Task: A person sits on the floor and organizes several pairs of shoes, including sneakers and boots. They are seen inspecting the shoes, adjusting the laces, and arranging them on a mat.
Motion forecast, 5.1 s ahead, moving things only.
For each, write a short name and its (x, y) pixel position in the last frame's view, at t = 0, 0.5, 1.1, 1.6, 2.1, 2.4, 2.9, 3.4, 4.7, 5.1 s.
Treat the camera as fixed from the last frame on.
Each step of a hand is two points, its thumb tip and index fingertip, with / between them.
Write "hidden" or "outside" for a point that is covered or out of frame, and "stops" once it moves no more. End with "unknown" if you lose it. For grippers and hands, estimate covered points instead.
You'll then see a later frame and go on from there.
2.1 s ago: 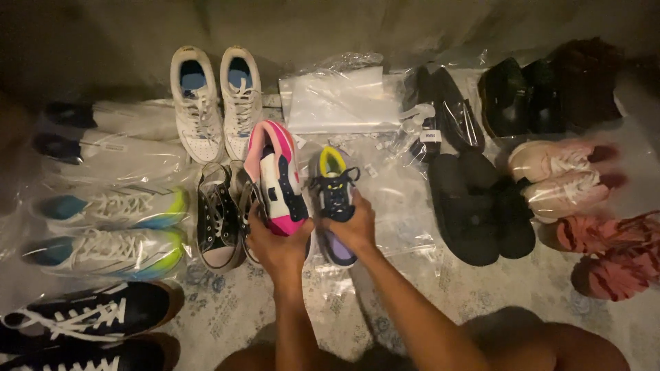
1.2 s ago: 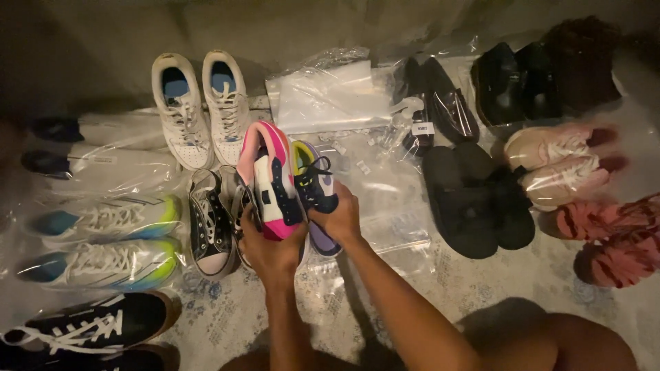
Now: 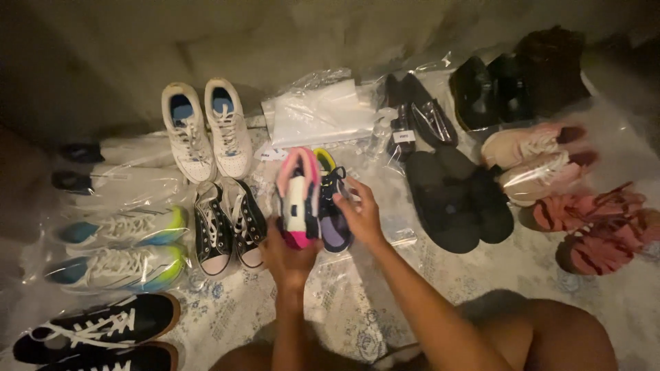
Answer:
pink, white and navy sneaker: (299, 198) (385, 263) (381, 283) (375, 281) (378, 283) (380, 283) (396, 300) (411, 278) (410, 277) (407, 274)
dark shoelace: hidden hidden hidden hidden hidden (379, 287) (405, 305) (416, 283) hidden hidden
left hand: (333, 234)/(284, 212) (355, 307)/(360, 252) (371, 284)/(366, 283) (375, 299)/(369, 271) (382, 294)/(371, 259) (356, 282)/(354, 265) (387, 283)/(387, 274) (417, 289)/(381, 259) (399, 293)/(397, 274) (398, 292)/(393, 273)
right hand: (336, 198)/(348, 179) (422, 246)/(408, 234) (408, 265)/(413, 263) (389, 279)/(392, 261) (391, 279)/(385, 268) (396, 312)/(396, 296) (415, 311)/(416, 279) (422, 288)/(429, 296) (410, 303)/(401, 276) (403, 292)/(402, 293)

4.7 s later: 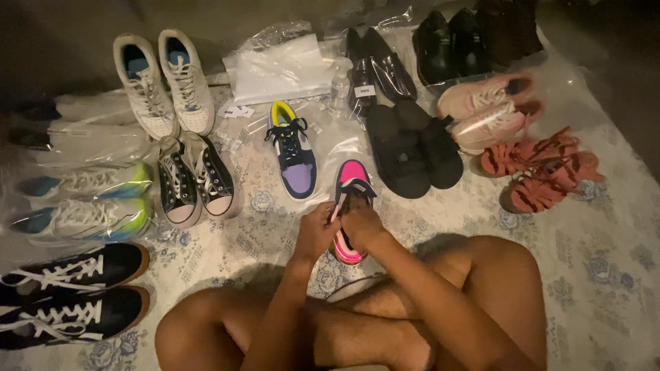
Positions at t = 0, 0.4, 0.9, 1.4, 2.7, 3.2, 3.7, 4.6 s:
dark shoelace: hidden hidden (409, 172) hidden (391, 197) stops
left hand: (341, 222)/(340, 206) (340, 221)/(337, 206) (344, 223)/(336, 210) (343, 227)/(337, 216) (348, 253)/(346, 250) (347, 219)/(351, 203) (346, 221)/(344, 213) (343, 224)/(347, 208)
right hand: (353, 232)/(347, 210) (349, 224)/(348, 226) (414, 171)/(422, 159) (361, 200)/(358, 187) (367, 230)/(361, 199) (366, 231)/(360, 208) (357, 224)/(354, 210) (368, 225)/(364, 215)

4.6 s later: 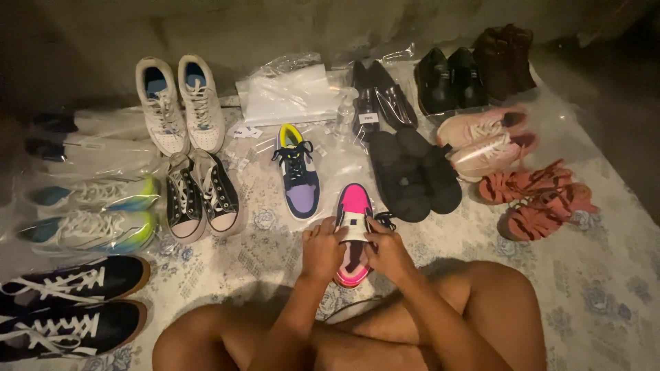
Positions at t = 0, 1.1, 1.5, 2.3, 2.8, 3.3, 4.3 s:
left hand: (343, 246)/(348, 230) (347, 248)/(355, 238) (351, 249)/(350, 231) (348, 224)/(348, 219) (347, 209)/(349, 213) (346, 199)/(349, 209) (354, 206)/(351, 213)
right hand: (368, 248)/(364, 238) (360, 251)/(355, 246) (366, 249)/(360, 245) (365, 226)/(366, 219) (371, 216)/(372, 215) (377, 203)/(375, 213) (363, 204)/(377, 216)

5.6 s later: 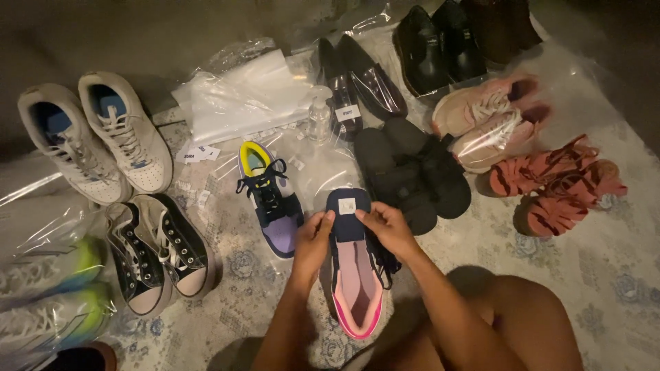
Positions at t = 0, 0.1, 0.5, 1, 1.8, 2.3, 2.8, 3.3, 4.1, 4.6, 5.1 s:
pink, white and navy sneaker: (354, 264) (354, 266) (355, 268) (355, 269) (357, 269) (354, 265) (354, 268) (354, 270) (339, 266) (345, 279) (342, 257)
left hand: (330, 212)/(333, 218) (331, 213)/(333, 217) (338, 205)/(344, 209) (335, 207)/(343, 213) (355, 222)/(347, 215) (340, 216)/(335, 226) (337, 221)/(333, 201) (339, 232)/(330, 205) (323, 244)/(313, 214) (337, 304)/(320, 241) (335, 300)/(319, 243)
right hand: (360, 214)/(364, 221) (358, 207)/(357, 213) (354, 208)/(353, 210) (359, 204)/(357, 206) (365, 201)/(361, 202) (356, 218)/(369, 229) (351, 217)/(365, 197) (345, 240)/(347, 201) (336, 249)/(344, 207) (351, 256)/(351, 207) (353, 227)/(360, 199)

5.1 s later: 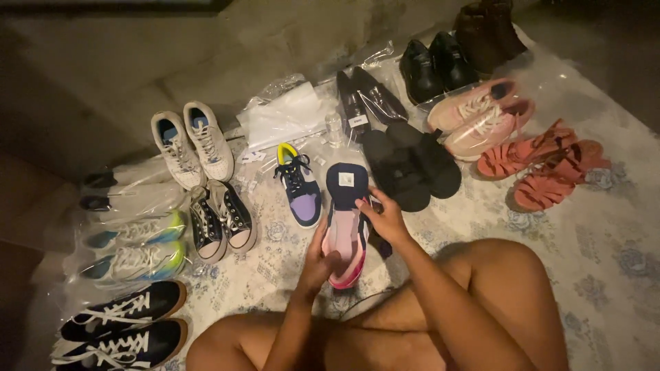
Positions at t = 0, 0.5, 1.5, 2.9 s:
pink, white and navy sneaker: (346, 229) (338, 213) (330, 213) (340, 222)
left hand: (338, 259)/(328, 215) (356, 255)/(324, 210) (320, 226)/(315, 210) (360, 248)/(332, 213)
right hand: (354, 205)/(364, 188) (335, 228)/(351, 196) (349, 226)/(342, 209) (360, 238)/(346, 203)

